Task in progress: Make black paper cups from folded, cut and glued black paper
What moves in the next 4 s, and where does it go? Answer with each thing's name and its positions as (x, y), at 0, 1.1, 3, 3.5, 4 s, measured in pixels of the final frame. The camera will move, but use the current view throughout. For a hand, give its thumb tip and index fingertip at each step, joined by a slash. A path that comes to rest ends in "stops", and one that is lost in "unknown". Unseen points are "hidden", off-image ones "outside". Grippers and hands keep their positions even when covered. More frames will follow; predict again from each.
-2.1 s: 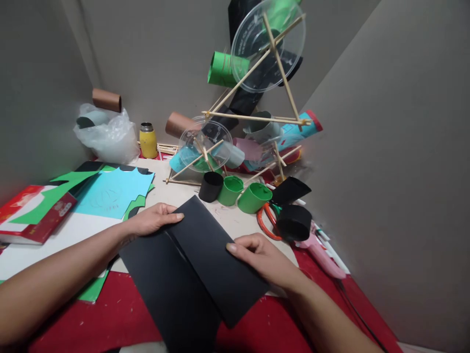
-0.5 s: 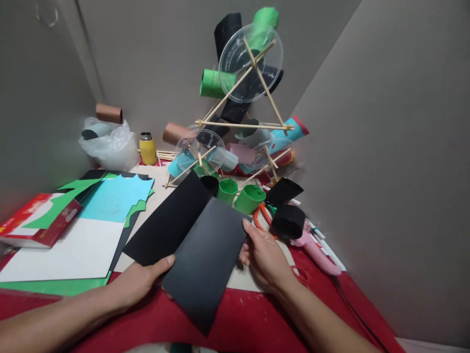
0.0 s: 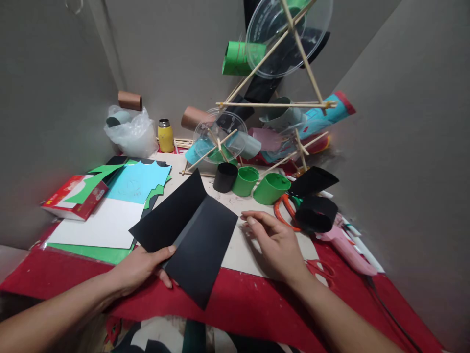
black paper sheet: (187, 235) (197, 244) (212, 236) (213, 234) (215, 227)
left hand: (179, 246)/(178, 272) (153, 263)/(150, 235) (171, 273)/(173, 236) (173, 267)/(186, 242) (175, 254)/(187, 238)
right hand: (248, 217)/(241, 216) (232, 233)/(229, 213) (252, 256)/(249, 258) (250, 249)/(254, 258) (253, 244)/(255, 237)

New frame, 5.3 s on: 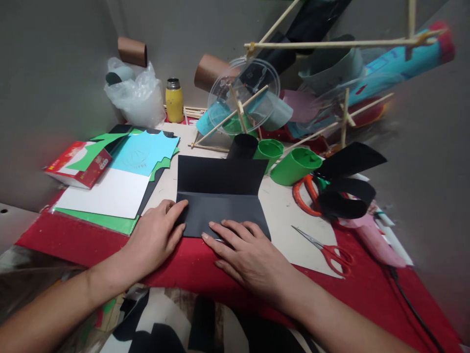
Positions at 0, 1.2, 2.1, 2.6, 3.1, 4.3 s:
black paper sheet: (220, 197) (218, 196) (232, 211) (227, 216) (219, 216) (252, 262)
left hand: (182, 224)/(188, 203) (191, 197)/(186, 162) (212, 203)/(220, 195) (216, 246)/(223, 212) (209, 246)/(212, 206) (245, 203)/(238, 201)
right hand: (216, 256)/(203, 237) (233, 242)/(226, 223) (233, 242)/(225, 221) (243, 274)/(232, 253) (235, 229)/(236, 198) (260, 228)/(267, 246)

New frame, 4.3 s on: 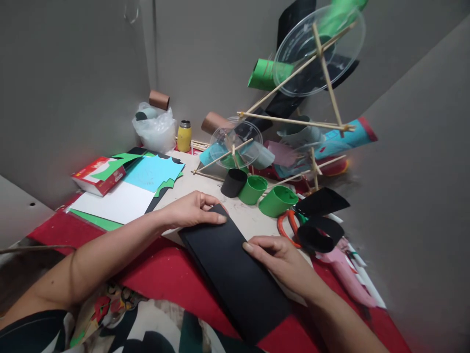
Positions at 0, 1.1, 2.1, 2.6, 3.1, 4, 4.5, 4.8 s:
black paper sheet: (234, 272) (244, 232) (251, 226) (246, 213) (243, 207) (240, 194) (241, 196) (258, 201)
left hand: (230, 219)/(227, 220) (228, 168)/(241, 187) (254, 215)/(259, 227) (245, 203)/(249, 209) (241, 199)/(245, 204) (232, 181)/(236, 197) (237, 191)/(235, 203) (239, 202)/(238, 203)
right hand: (242, 244)/(249, 263) (265, 219)/(261, 236) (279, 215)/(263, 226) (262, 218)/(256, 242) (254, 225)/(260, 254) (259, 224)/(262, 213) (246, 242)/(259, 205) (289, 225)/(289, 208)

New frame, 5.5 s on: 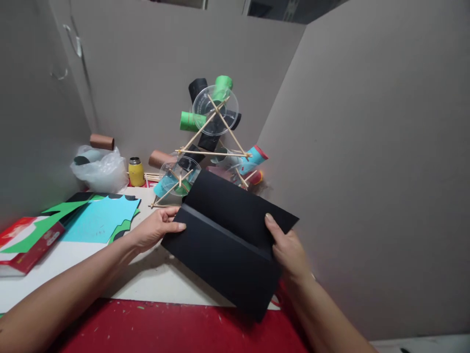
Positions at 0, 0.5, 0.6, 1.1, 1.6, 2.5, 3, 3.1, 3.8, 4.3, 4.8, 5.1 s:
black paper sheet: (229, 240) (226, 238) (222, 227) (221, 229) (208, 261) (131, 291) (131, 291) (131, 291) (129, 278) (136, 287) (117, 267) (111, 270)
red-handled scissors: hidden hidden (276, 289) (276, 289) (276, 289) (263, 293) (260, 303) (241, 316) (200, 315) (201, 317) (208, 312) (223, 329)
left hand: (188, 226)/(193, 215) (190, 225)/(190, 224) (188, 219)/(187, 218) (187, 216)/(185, 225) (172, 235)/(170, 241) (79, 304)/(76, 277) (153, 287)/(155, 262) (174, 314)/(176, 281) (147, 273)/(143, 253) (154, 290)/(146, 265) (125, 253)/(130, 229) (106, 263)/(106, 250)
right hand: (263, 213)/(254, 212) (261, 211)/(240, 216) (270, 210)/(243, 216) (243, 224)/(238, 231) (235, 235)/(231, 246) (278, 306)/(277, 308) (263, 316)/(274, 327) (247, 338)/(253, 342) (191, 334)/(208, 342) (194, 340)/(207, 351) (199, 332)/(212, 343) outside

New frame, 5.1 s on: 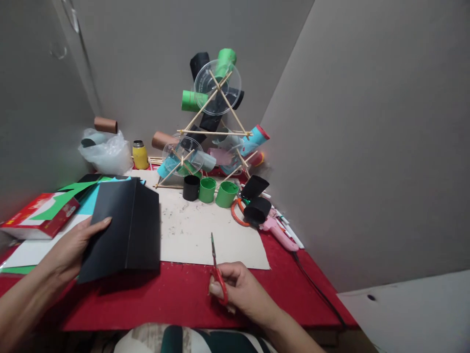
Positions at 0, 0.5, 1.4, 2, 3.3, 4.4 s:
black paper sheet: (125, 231) (104, 246) (147, 227) (118, 218) (174, 236) (157, 244)
red-handled scissors: (217, 272) (202, 291) (215, 303) (208, 300) (233, 266) (229, 304)
left hand: (120, 226)/(119, 217) (96, 241)/(93, 228) (146, 219)/(148, 214) (114, 214)/(117, 202) (151, 249)/(152, 249) (155, 274)/(153, 273)
right hand: (207, 292)/(217, 295) (191, 322)/(209, 322) (208, 329)/(219, 335) (210, 325)/(211, 342) (214, 278)/(211, 254) (212, 325)/(220, 336)

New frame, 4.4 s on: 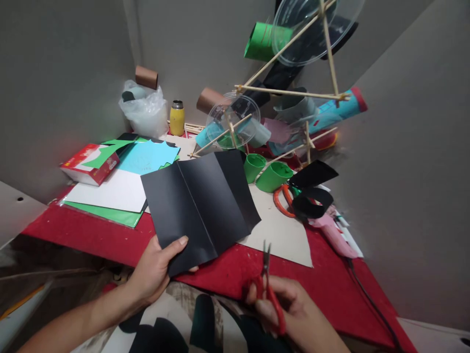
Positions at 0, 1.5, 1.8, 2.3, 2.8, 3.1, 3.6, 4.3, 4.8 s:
black paper sheet: (200, 210) (199, 214) (197, 214) (198, 218) (202, 220) (205, 221) (203, 222) (203, 229) (208, 230)
red-handled scissors: (267, 284) (238, 287) (238, 286) (237, 282) (238, 282) (237, 281) (236, 279) (239, 279) (252, 282)
left hand: (193, 237)/(188, 236) (196, 241)/(192, 238) (195, 240)/(190, 236) (198, 244)/(195, 242) (198, 248)/(200, 242) (198, 250)/(202, 244) (195, 249)/(198, 240) (192, 231)/(192, 221) (200, 231)/(200, 215)
right hand: (246, 297)/(250, 307) (235, 309)/(254, 321) (232, 304)/(255, 322) (233, 300)/(250, 322) (233, 298)/(247, 323) (231, 294)/(244, 317) (228, 293)/(245, 318) (228, 289)/(248, 313) (256, 281)/(265, 337)

